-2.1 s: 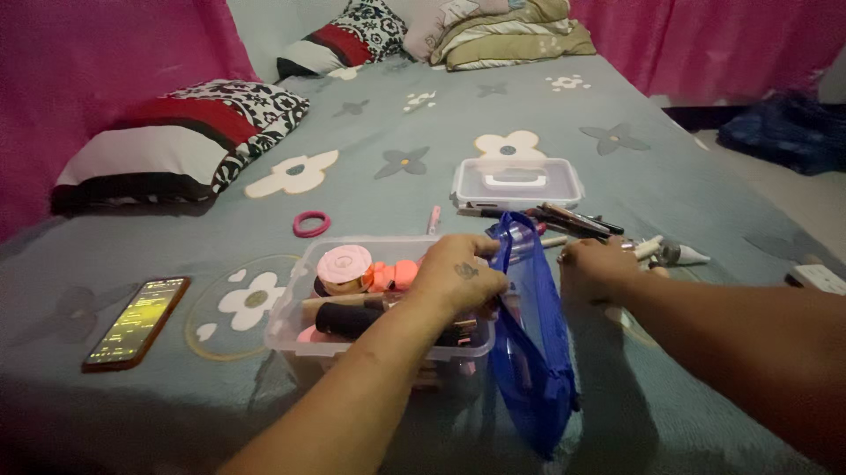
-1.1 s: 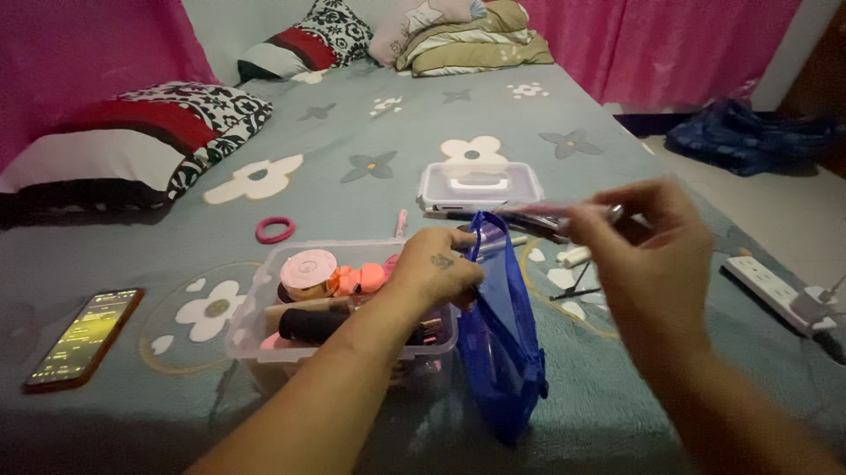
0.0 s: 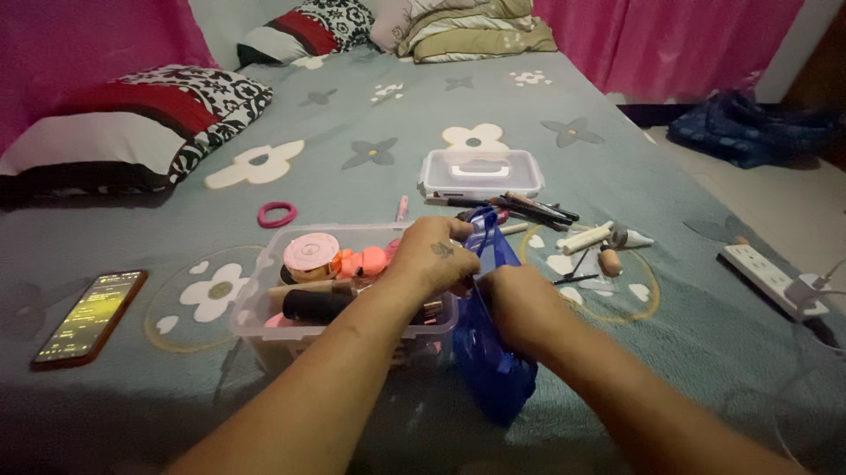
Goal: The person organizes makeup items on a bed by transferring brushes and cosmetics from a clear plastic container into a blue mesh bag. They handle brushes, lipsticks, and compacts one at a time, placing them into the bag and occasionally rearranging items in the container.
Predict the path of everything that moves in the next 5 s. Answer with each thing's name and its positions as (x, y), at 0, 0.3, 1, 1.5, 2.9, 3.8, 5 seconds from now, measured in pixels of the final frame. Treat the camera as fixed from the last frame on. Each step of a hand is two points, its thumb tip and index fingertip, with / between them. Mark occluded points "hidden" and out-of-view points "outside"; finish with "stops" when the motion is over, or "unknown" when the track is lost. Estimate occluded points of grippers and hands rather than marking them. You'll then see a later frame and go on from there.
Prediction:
blue mesh zipper bag: (494, 330) (502, 316) (496, 312) (496, 313) (508, 324) (498, 299) (506, 320)
cream cosmetic tube: (584, 237) (577, 243) (569, 250) hidden hidden hidden hidden
tan makeup pencil: (512, 228) (512, 228) (512, 228) (512, 228) hidden hidden (510, 179)
right hand: (486, 304)/(476, 301) (509, 236)/(518, 233) (581, 254)/(577, 246) (561, 221)/(571, 223) (492, 282)/(502, 282) (474, 246)/(470, 242) (493, 221)/(523, 183)

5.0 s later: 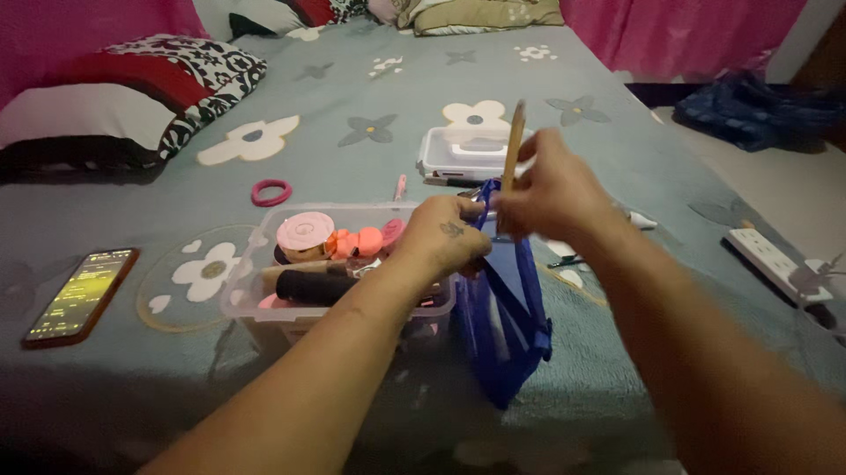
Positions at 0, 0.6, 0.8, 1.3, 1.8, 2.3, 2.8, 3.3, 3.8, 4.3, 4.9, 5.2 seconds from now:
silver tube with white tip: (636, 219) (636, 219) (636, 219) hidden hidden hidden (498, 193) hidden hidden hidden hidden hidden
left hand: (482, 246)/(488, 211) (479, 254)/(479, 217) (480, 257)/(480, 218) (472, 251)/(473, 211) (475, 251)/(474, 214) (480, 254)/(477, 222) (473, 251)/(475, 220) (465, 252)/(476, 224) (462, 249)/(473, 218) (473, 247)/(474, 211) stops
right hand: (493, 200)/(525, 161) (508, 292)/(507, 276) (498, 286)/(492, 276) (549, 198)/(556, 202) (620, 225)/(624, 218) (597, 211)/(606, 201) (490, 210)/(489, 194) (483, 272)/(478, 262) (456, 251)/(458, 242) (484, 206)/(487, 207) (518, 197)/(517, 178) (526, 226)/(520, 214)

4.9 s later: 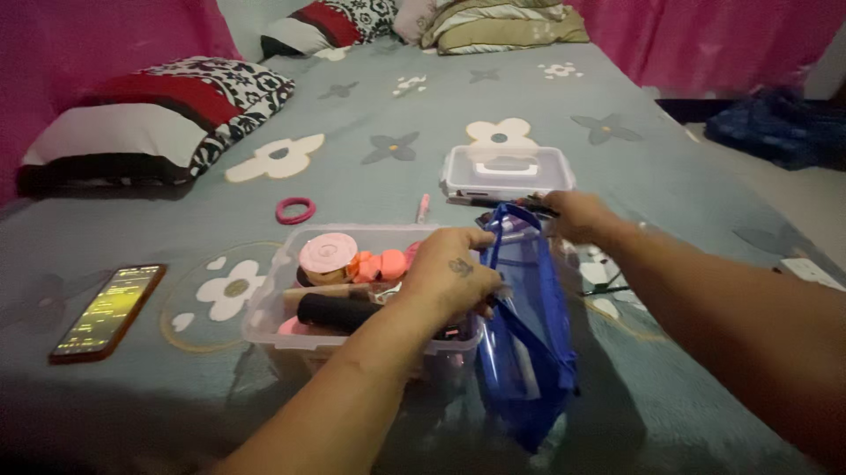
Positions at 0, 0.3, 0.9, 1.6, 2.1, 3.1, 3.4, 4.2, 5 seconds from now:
blue mesh zipper bag: (527, 327) (528, 329) (532, 332) (530, 351) (531, 334) (528, 329) (527, 331) (531, 327) (537, 347)
right hand: (547, 224)/(545, 204) (555, 255)/(549, 242) (555, 197)/(601, 136) (522, 319)/(518, 317) (546, 173)/(549, 180) (495, 271)/(487, 260) (487, 270)/(479, 264) (557, 183)/(548, 189) (508, 301)/(518, 274)

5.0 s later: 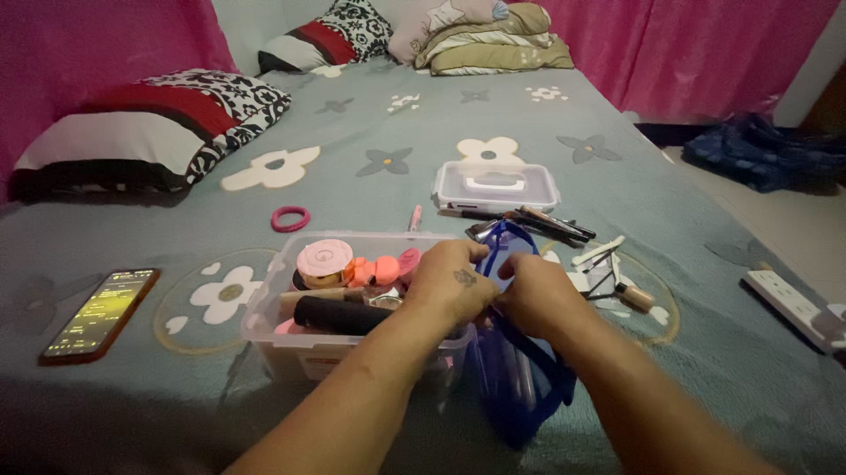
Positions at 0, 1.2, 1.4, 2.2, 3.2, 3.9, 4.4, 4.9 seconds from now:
blue mesh zipper bag: (521, 343) (510, 325) (508, 325) (521, 331) (522, 343) (513, 328) stops
black makeup brush: (566, 226) (566, 226) (566, 226) (566, 226) (566, 226) (566, 226) (553, 223) (540, 171)
left hand: (489, 294)/(485, 252) (472, 297)/(475, 253) (473, 302)/(475, 259) (499, 293)/(499, 251) (481, 295)/(486, 252) (491, 295)/(483, 251) (489, 295)/(481, 253) (484, 294)/(484, 252)
right hand: (495, 302)/(505, 277) (466, 247)/(456, 248) (465, 269)/(461, 269) (557, 168)/(550, 179) (491, 309)/(495, 308) (562, 182)/(568, 184) (554, 262)/(566, 253) (531, 213)/(548, 208)

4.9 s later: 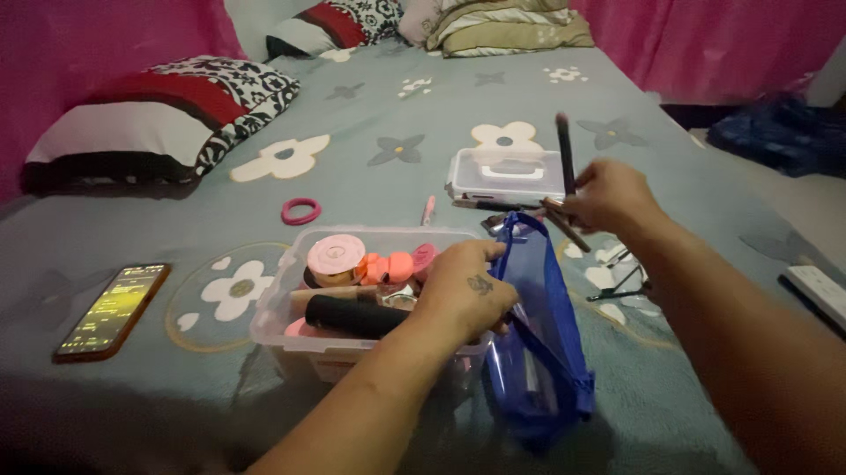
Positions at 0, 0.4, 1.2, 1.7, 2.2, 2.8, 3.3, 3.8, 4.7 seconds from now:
blue mesh zipper bag: (539, 332) (543, 346) (546, 362) (537, 341) (538, 332) (530, 329) (533, 334) (539, 350) (548, 361)
black makeup brush: (567, 161) (548, 200) (526, 305) (524, 318) (524, 318) (524, 318) (524, 318) hidden hidden
bunch of makeup pencils: (564, 222) (564, 222) (564, 222) (564, 222) (564, 222) (556, 214) (579, 198) (581, 256) (544, 327)
left hand: (503, 296)/(503, 249) (510, 298)/(509, 255) (512, 303)/(510, 251) (508, 298)/(500, 254) (504, 302)/(494, 252) (495, 303)/(485, 255) (503, 296)/(498, 250) (508, 301)/(504, 258) (516, 306)/(507, 266)
right hand: (553, 207)/(572, 201) (528, 248)/(560, 215) (547, 332)/(547, 339) (618, 196)/(624, 202) (603, 205)/(619, 193) (569, 251)/(583, 239) (568, 209)/(576, 220) (531, 245)/(524, 256) (534, 308)/(553, 324)

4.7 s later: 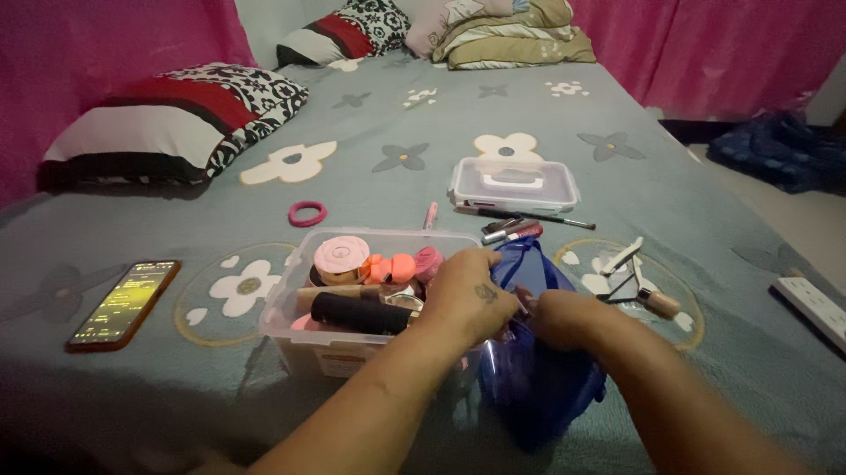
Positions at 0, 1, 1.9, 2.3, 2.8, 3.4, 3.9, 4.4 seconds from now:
blue mesh zipper bag: (539, 354) (536, 338) (548, 331) (541, 332) (542, 323) (546, 324) (545, 333) (560, 334)
pink packet with slim makeup tools: (620, 268) hidden hidden hidden (619, 266) (625, 236) (566, 186) (558, 248)
left hand: (510, 301)/(502, 265) (505, 301)/(501, 256) (520, 295)/(511, 251) (522, 286)/(508, 231) (519, 283)/(496, 238) (535, 278)/(510, 239) (527, 284)/(493, 239) (522, 270)/(480, 225)
right hand: (529, 308)/(547, 325) (528, 292)/(577, 258) (578, 289)/(582, 267) (624, 235)/(627, 249) (611, 269)/(627, 278) (631, 219)/(637, 223) (583, 156)/(595, 148) (561, 246)/(583, 238)

